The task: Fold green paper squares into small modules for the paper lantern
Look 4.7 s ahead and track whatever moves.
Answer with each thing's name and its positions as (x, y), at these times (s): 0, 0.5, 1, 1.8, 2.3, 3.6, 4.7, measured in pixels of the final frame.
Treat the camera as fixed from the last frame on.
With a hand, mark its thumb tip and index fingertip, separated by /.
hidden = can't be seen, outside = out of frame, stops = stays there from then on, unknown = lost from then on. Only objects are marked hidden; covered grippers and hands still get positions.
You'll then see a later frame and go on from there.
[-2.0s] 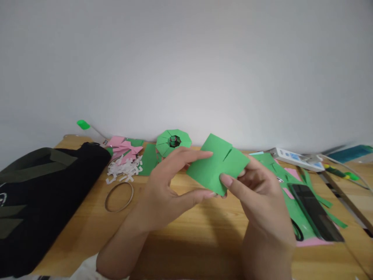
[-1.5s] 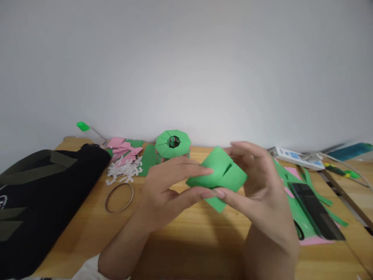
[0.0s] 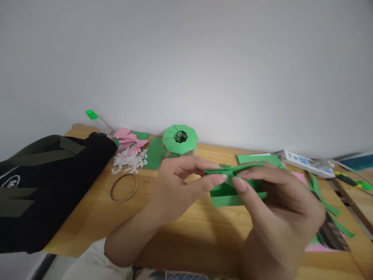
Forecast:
folded green paper piece: (232, 180) (231, 180) (232, 185) (236, 185) (238, 185) (227, 179) (229, 184)
left hand: (226, 176)/(225, 174) (223, 173)/(221, 175) (222, 174)/(224, 178) (223, 175)/(226, 178) (223, 175)/(228, 178) (213, 168)/(214, 181) (222, 175)/(213, 190)
right hand: (232, 180)/(240, 176) (227, 182)/(231, 177) (226, 179)/(229, 184) (231, 177)/(236, 187) (233, 176)/(239, 189) (224, 181)/(233, 192) (224, 183)/(228, 195)

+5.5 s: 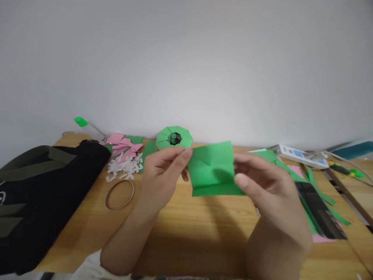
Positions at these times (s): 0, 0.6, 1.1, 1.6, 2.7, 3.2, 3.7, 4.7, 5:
folded green paper piece: (213, 169) (207, 154) (208, 163) (206, 168) (208, 158) (209, 151) (216, 160) (219, 171) (215, 170)
left hand: (191, 151)/(195, 160) (193, 153)/(187, 141) (194, 152)/(180, 131) (190, 156)/(183, 134) (196, 158)/(190, 149) (190, 152)/(185, 140) (202, 161)/(200, 149) (211, 172)/(210, 160) (206, 166)/(208, 155)
right hand: (233, 172)/(224, 159) (226, 173)/(235, 143) (235, 177)/(229, 180) (238, 172)/(235, 180) (261, 153)/(274, 131) (227, 164)/(234, 137) (218, 175)/(232, 138) (249, 170)/(224, 167) (225, 170)/(224, 185)

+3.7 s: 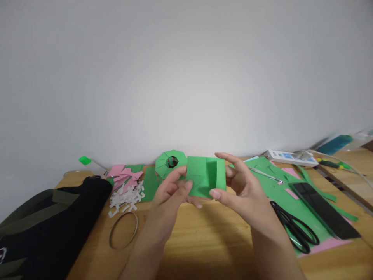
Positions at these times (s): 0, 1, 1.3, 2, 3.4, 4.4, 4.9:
folded green paper piece: (206, 177) (208, 186) (207, 185) (215, 174) (214, 179) (212, 177) (200, 170)
left hand: (194, 180)/(193, 169) (203, 188)/(201, 178) (198, 184)/(199, 174) (213, 219)/(226, 190) (203, 203)/(211, 188) (203, 193)/(207, 178) (194, 184)/(193, 167)
right hand: (209, 189)/(216, 156) (228, 181)/(213, 182) (214, 184)/(217, 198) (221, 173)/(231, 193) (220, 180)/(224, 198) (216, 179)/(222, 197) (227, 176)/(218, 171)

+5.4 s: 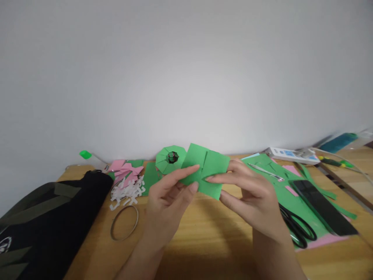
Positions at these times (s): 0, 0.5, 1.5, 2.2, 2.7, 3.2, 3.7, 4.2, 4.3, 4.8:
folded green paper piece: (205, 170) (209, 168) (208, 167) (208, 167) (208, 167) (217, 164) (218, 166) (211, 173) (209, 172) (203, 166)
left hand: (197, 182)/(197, 167) (205, 195)/(200, 174) (200, 184)/(198, 173) (200, 184)/(199, 174) (200, 184)/(199, 173) (199, 179)/(197, 169) (200, 177)/(206, 190) (208, 188)/(207, 199) (208, 186)/(207, 199) (204, 179)/(204, 197)
right hand: (216, 188)/(206, 181) (221, 183)/(218, 183) (208, 178)/(210, 178) (209, 179)/(210, 178) (207, 177)/(209, 180) (216, 170)/(219, 175) (215, 171)/(223, 179) (208, 178)/(215, 186) (209, 177)/(213, 184) (204, 181)/(211, 189)

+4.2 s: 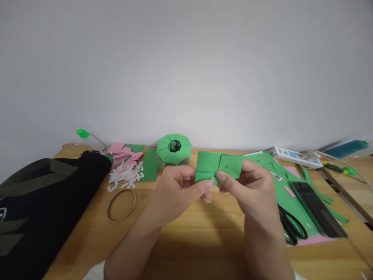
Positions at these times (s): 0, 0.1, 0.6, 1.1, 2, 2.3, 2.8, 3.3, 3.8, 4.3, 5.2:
folded green paper piece: (219, 166) (217, 166) (211, 158) (212, 159) (218, 165) (240, 154) (232, 156) (230, 155) (215, 191) (210, 171) (213, 172)
left hand: (214, 182)/(212, 193) (214, 180)/(212, 193) (211, 172)/(210, 191) (207, 173)/(207, 190) (219, 183)/(219, 197) (209, 176)/(208, 188) (213, 174)/(219, 191) (209, 171)/(215, 186) (212, 179)/(206, 177) (200, 170)/(196, 154) (199, 172)/(210, 167)
right hand: (215, 171)/(222, 180) (216, 170)/(220, 178) (211, 174)/(217, 183) (217, 171)/(223, 178) (217, 178)/(221, 191) (237, 164)/(241, 177) (226, 170)/(232, 183) (231, 166)/(233, 180) (216, 178)/(220, 190) (225, 166)/(226, 152) (216, 190)/(215, 178)

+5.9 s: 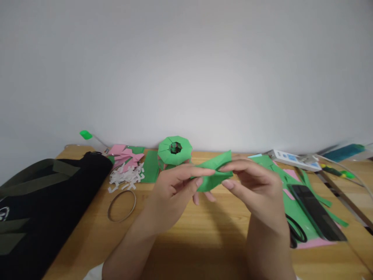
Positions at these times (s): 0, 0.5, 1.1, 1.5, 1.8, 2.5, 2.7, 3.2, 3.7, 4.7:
folded green paper piece: (213, 172) (216, 170) (218, 166) (218, 170) (216, 172) (214, 171) (213, 168) (218, 165) stops
left hand: (205, 177)/(217, 173) (208, 186)/(229, 172) (212, 179)/(217, 167) (206, 178)/(216, 171) (205, 178)/(217, 174) (202, 175)/(212, 173) (204, 175)/(204, 155) (209, 171)/(206, 165) (208, 169)/(205, 165) (203, 169)/(197, 158)
right hand: (219, 181)/(221, 171) (224, 169)/(230, 168) (224, 168)/(231, 165) (220, 168)/(225, 155) (218, 170)/(220, 177) (214, 171)/(222, 183) (216, 168)/(219, 175) (223, 166)/(224, 172) (224, 167)/(225, 170) (222, 169)/(223, 173)

